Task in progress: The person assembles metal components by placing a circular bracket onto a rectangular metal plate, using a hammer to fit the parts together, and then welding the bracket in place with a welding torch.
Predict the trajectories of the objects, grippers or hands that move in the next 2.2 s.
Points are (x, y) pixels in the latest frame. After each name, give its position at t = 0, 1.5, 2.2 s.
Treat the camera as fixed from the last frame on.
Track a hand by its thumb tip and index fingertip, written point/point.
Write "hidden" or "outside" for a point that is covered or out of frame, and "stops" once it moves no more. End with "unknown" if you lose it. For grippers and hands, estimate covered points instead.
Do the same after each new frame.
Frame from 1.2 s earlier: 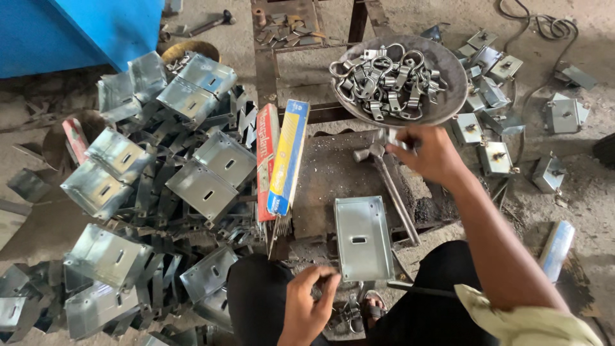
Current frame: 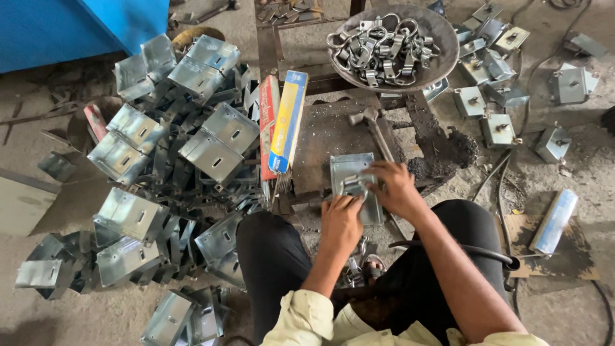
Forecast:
rectangular slotted metal plate: (356, 188) (352, 187) (331, 126)
circular metal bracket: (357, 183) (350, 194) (345, 143)
ball-peen hammer: (382, 146) (382, 199) (394, 173)
left hand: (363, 209)/(367, 196) (368, 222)/(357, 213) (336, 93)/(325, 119)
right hand: (373, 182)/(372, 170) (386, 225)/(395, 198) (388, 206)/(407, 176)

